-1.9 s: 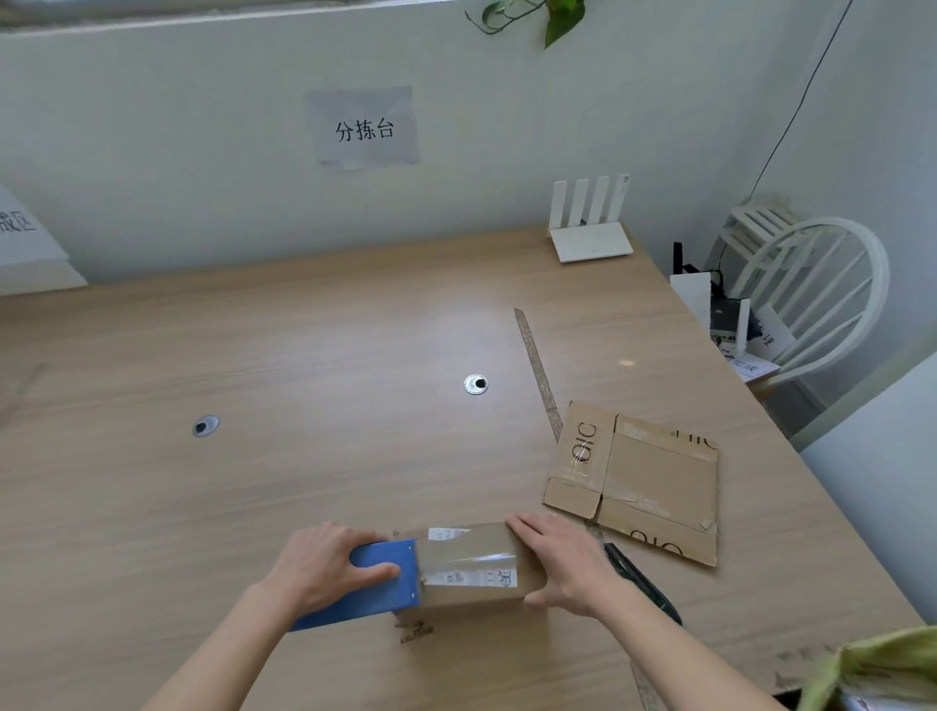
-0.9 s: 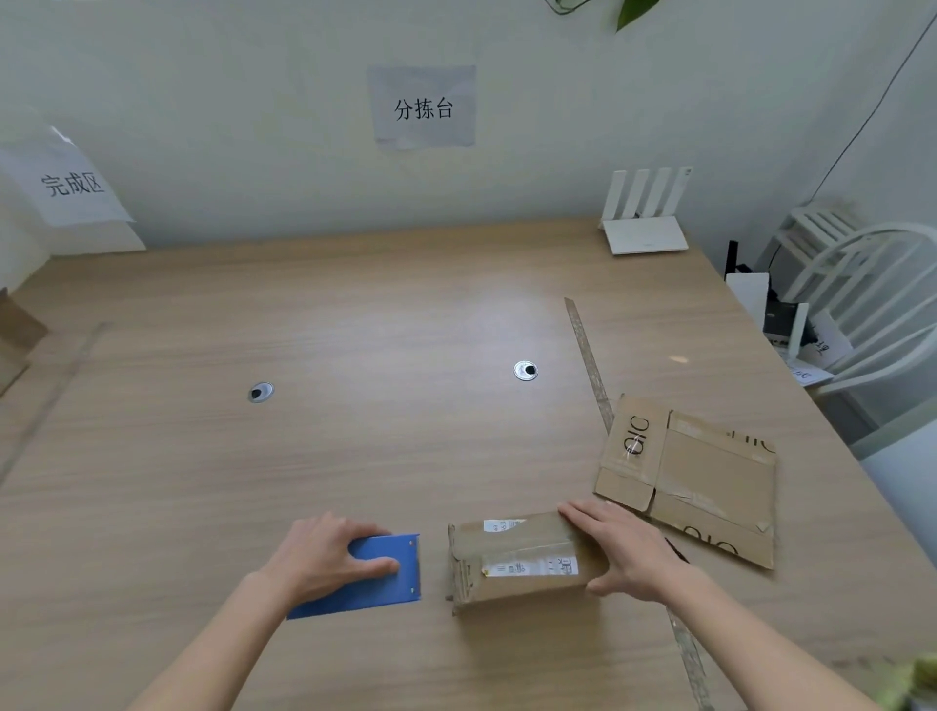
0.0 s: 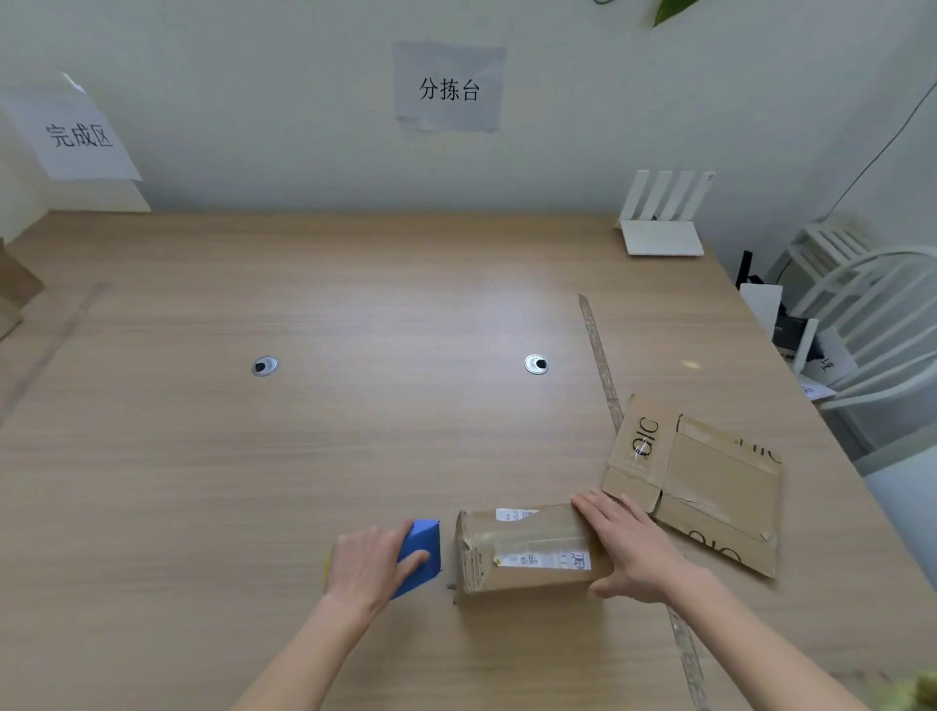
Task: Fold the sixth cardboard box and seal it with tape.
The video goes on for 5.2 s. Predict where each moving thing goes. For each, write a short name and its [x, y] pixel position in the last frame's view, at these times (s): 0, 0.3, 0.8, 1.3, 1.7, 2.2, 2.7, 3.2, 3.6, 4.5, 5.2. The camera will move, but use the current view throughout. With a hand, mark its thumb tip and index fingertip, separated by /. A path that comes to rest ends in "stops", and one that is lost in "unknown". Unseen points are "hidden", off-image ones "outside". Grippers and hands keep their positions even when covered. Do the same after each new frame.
blue tape dispenser: [385, 560] [377, 573] [368, 592] [363, 601] [363, 601] [363, 601] [363, 601] [371, 597] [427, 572] [434, 577] [442, 608]
narrow cardboard box with white labels: [531, 553] [540, 553] [545, 564] [548, 548] [529, 543] [522, 508] [515, 516] [516, 510] [524, 514] stops
left hand: [421, 561]/[402, 544] [397, 618]/[390, 558] [399, 651]/[388, 584] [506, 570]/[504, 511] [514, 609]/[515, 553] [531, 581]/[520, 524] [471, 615]/[462, 561] [401, 626]/[394, 556] [434, 574]/[440, 514] [466, 541]/[457, 480] [472, 571]/[467, 533]
right hand: [576, 588]/[574, 482] [455, 543]/[489, 487] [455, 545]/[485, 525] [541, 569]/[583, 512] [532, 582]/[542, 514] [541, 569]/[529, 525] [542, 575]/[525, 534] [536, 575]/[527, 527] [521, 543]/[517, 491] [581, 516]/[578, 521] [583, 561]/[580, 564]

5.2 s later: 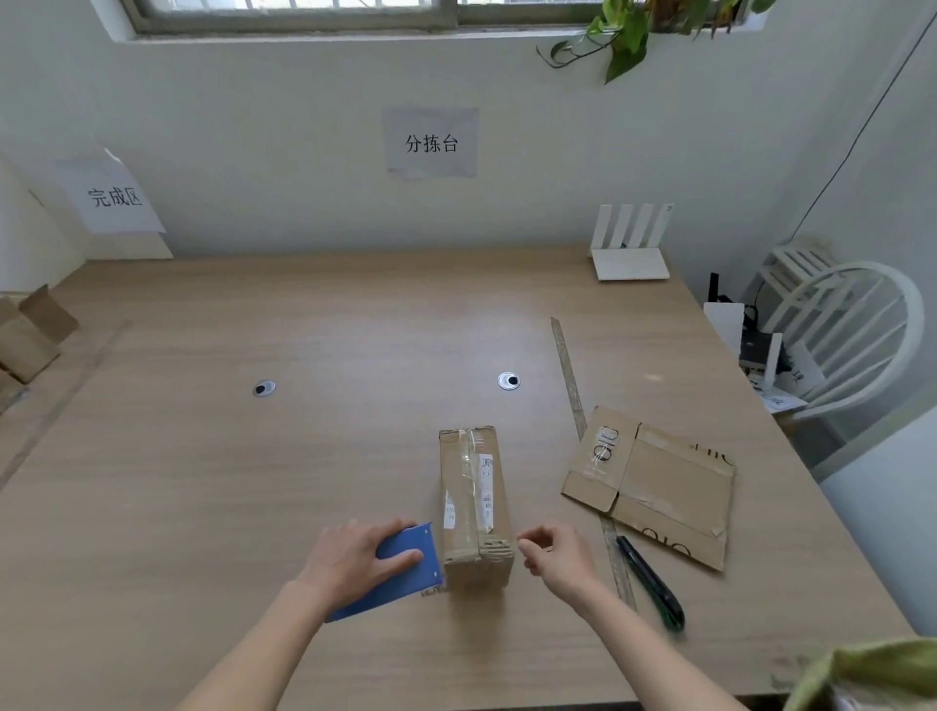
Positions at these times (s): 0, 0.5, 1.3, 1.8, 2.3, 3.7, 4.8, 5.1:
blue tape dispenser: [385, 572] [393, 574] [366, 556] [355, 556] [364, 565] [333, 582] stops
left hand: [417, 545]/[418, 518] [423, 555]/[424, 526] [403, 546]/[409, 514] [390, 549]/[396, 517] [397, 570]/[383, 561] [449, 597]/[455, 544] [461, 540]/[460, 506] [431, 522]/[432, 484]
right hand: [525, 545]/[520, 547] [520, 564]/[513, 555] [441, 562]/[453, 538] [442, 553]/[454, 521] [441, 558]/[450, 515] [473, 577]/[479, 516] [478, 556]/[505, 503] [435, 545]/[499, 499]

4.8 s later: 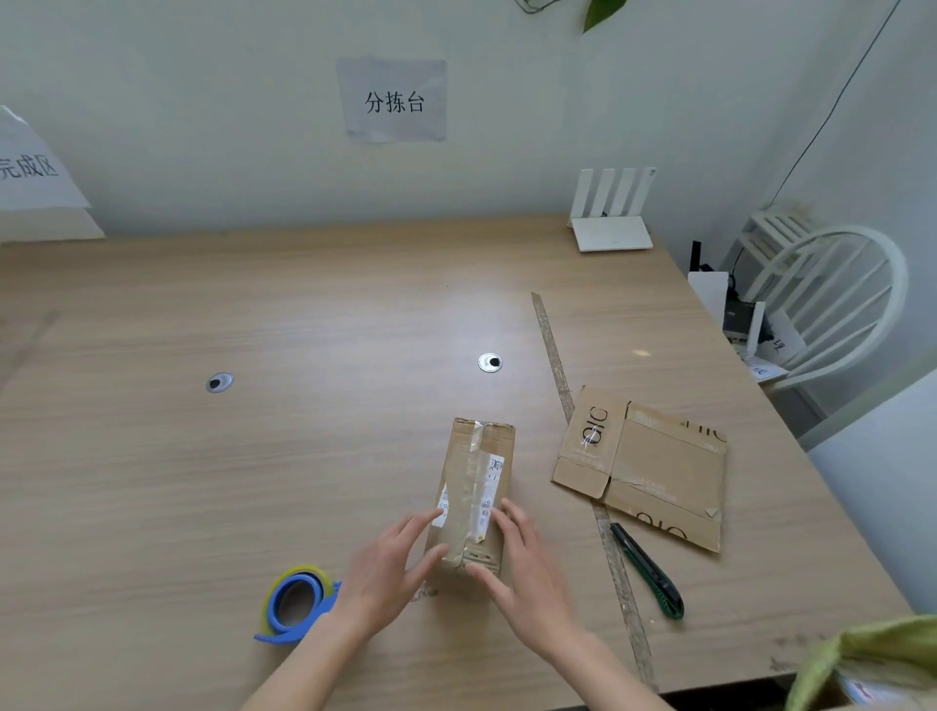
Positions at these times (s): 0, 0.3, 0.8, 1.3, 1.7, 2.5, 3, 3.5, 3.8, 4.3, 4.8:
blue tape dispenser: [307, 607] [307, 607] [307, 607] [307, 607] [307, 607] [330, 548] [295, 440] [310, 493] [330, 565] [350, 579] [360, 570]
narrow cardboard box with white labels: [473, 498] [470, 498] [457, 542] [468, 486] [471, 498] stops
left hand: [446, 547]/[444, 508] [412, 528]/[412, 485] [425, 574]/[432, 496] [476, 562]/[442, 491] [413, 586]/[402, 530] [363, 568]/[358, 512] [346, 458]/[347, 387] [372, 464]/[381, 403] [386, 539]/[398, 485] [398, 557]/[405, 517] [402, 552]/[410, 518]
right hand: [466, 564]/[493, 502] [417, 553]/[486, 496] [538, 534]/[476, 496] [481, 517]/[483, 478] [483, 522]/[480, 478] [437, 521]/[430, 477] [400, 432]/[386, 418] [441, 457]/[428, 462] [535, 530]/[535, 546] [513, 560]/[511, 563] [513, 556]/[507, 559]

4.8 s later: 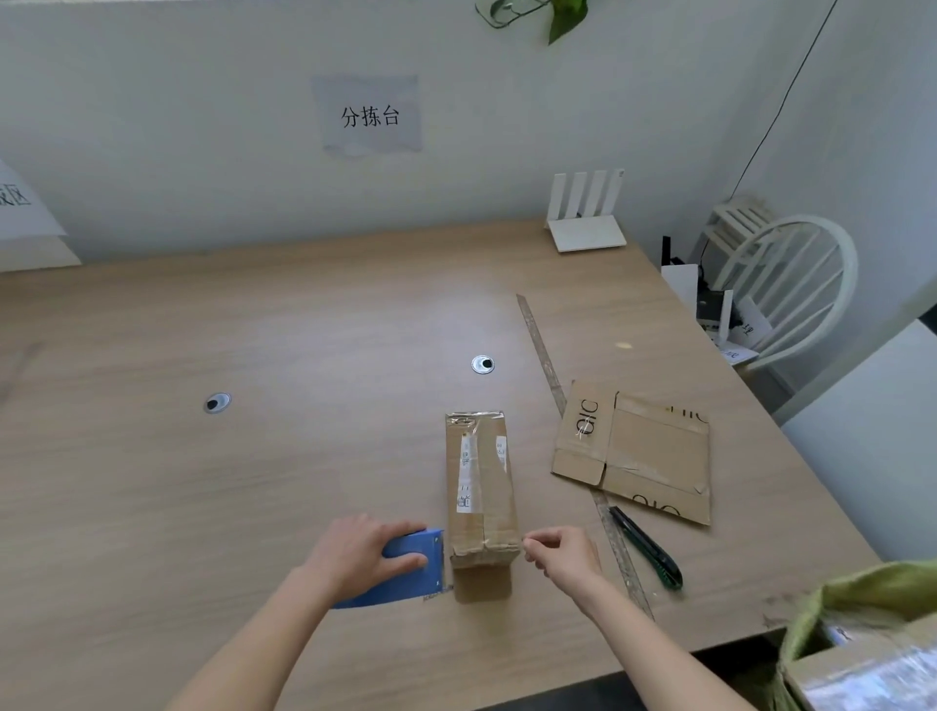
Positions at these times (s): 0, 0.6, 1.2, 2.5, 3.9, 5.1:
blue tape dispenser: [389, 569] [384, 566] [364, 559] [355, 575] [346, 588] [346, 588]
left hand: [424, 550]/[427, 518] [419, 548]/[420, 515] [396, 542]/[401, 509] [383, 588]/[379, 555] [484, 561]/[480, 515] [488, 513]/[449, 459]
right hand: [526, 545]/[521, 547] [537, 522]/[547, 495] [446, 545]/[456, 508] [418, 556]/[440, 492] [503, 561]/[489, 513] [508, 499]/[506, 461]

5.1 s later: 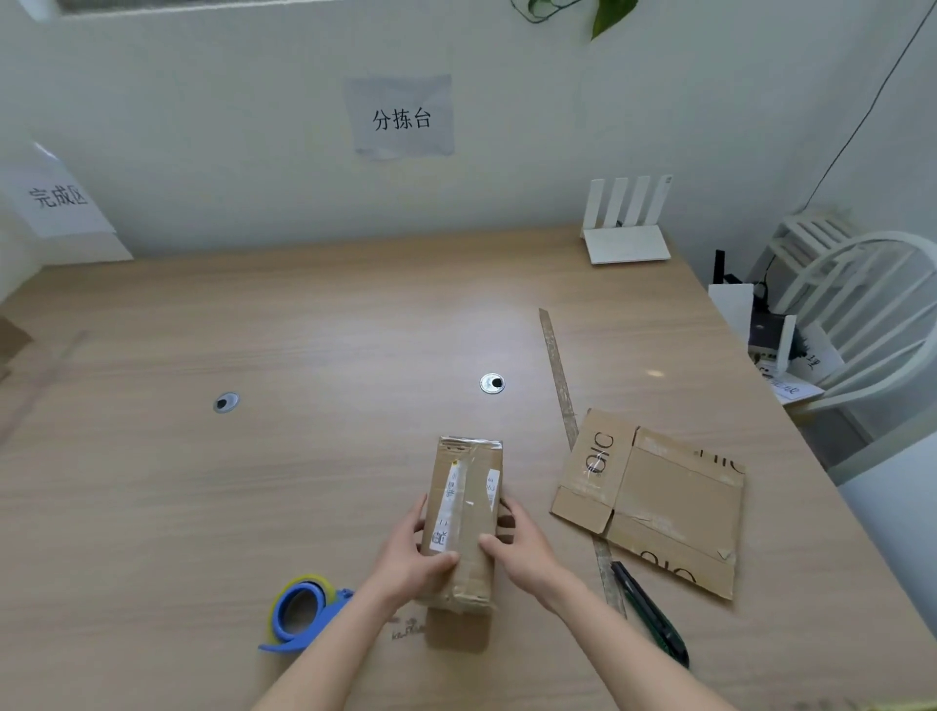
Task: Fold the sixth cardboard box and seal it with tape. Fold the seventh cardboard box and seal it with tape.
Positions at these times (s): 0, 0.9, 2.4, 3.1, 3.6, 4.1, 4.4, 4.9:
narrow cardboard box with white labels: [463, 528] [203, 205] outside outside outside outside outside outside
left hand: [458, 560]/[427, 492] [150, 246]/[110, 200] outside outside outside outside outside outside
right hand: [485, 545]/[489, 501] [282, 224]/[307, 161] outside outside outside outside outside outside

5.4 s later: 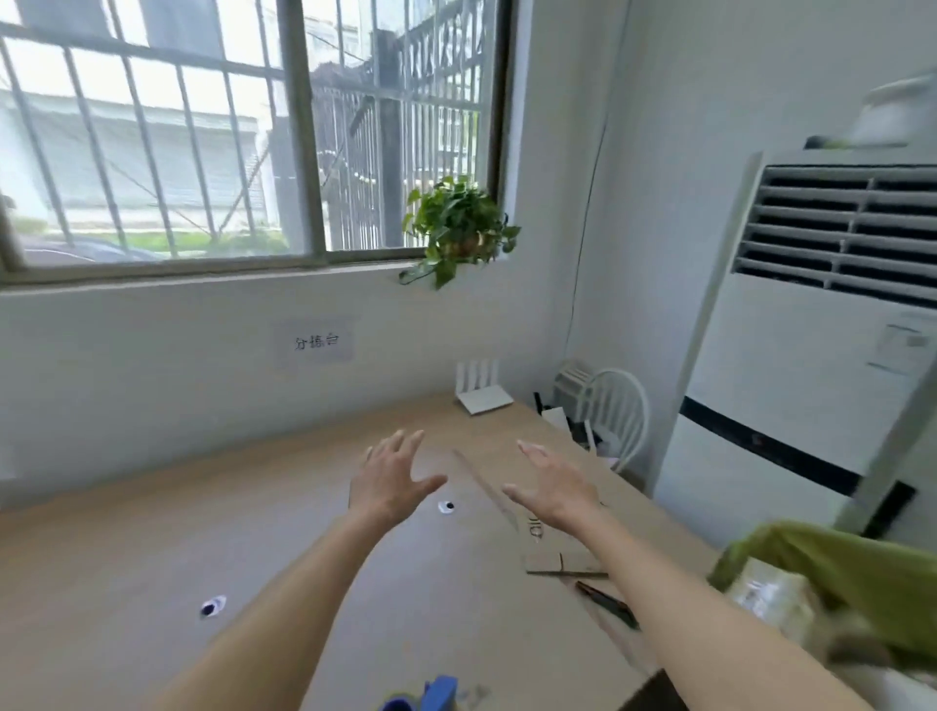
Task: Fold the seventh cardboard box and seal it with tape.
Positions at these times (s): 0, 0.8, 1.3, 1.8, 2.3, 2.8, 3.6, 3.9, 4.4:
cardboard box with black OIC lettering: [564, 540] [564, 540] [564, 540] [562, 544] [554, 548] [542, 516] [529, 579] [526, 574] [528, 585]
left hand: [446, 471]/[419, 425] [551, 443]/[531, 422] [563, 506]/[539, 491] [572, 521]/[533, 507] [558, 532]/[512, 518] [544, 518]/[506, 475] [537, 583]/[511, 573] [521, 581]/[483, 551] [517, 585]/[498, 571]
right hand: [503, 482]/[521, 438] [600, 452]/[614, 433] [599, 525]/[613, 512] [594, 527]/[610, 508] [578, 526]/[591, 521] [561, 492]/[570, 475] [560, 556]/[560, 550] [550, 557]/[552, 518] [549, 560]/[548, 546]

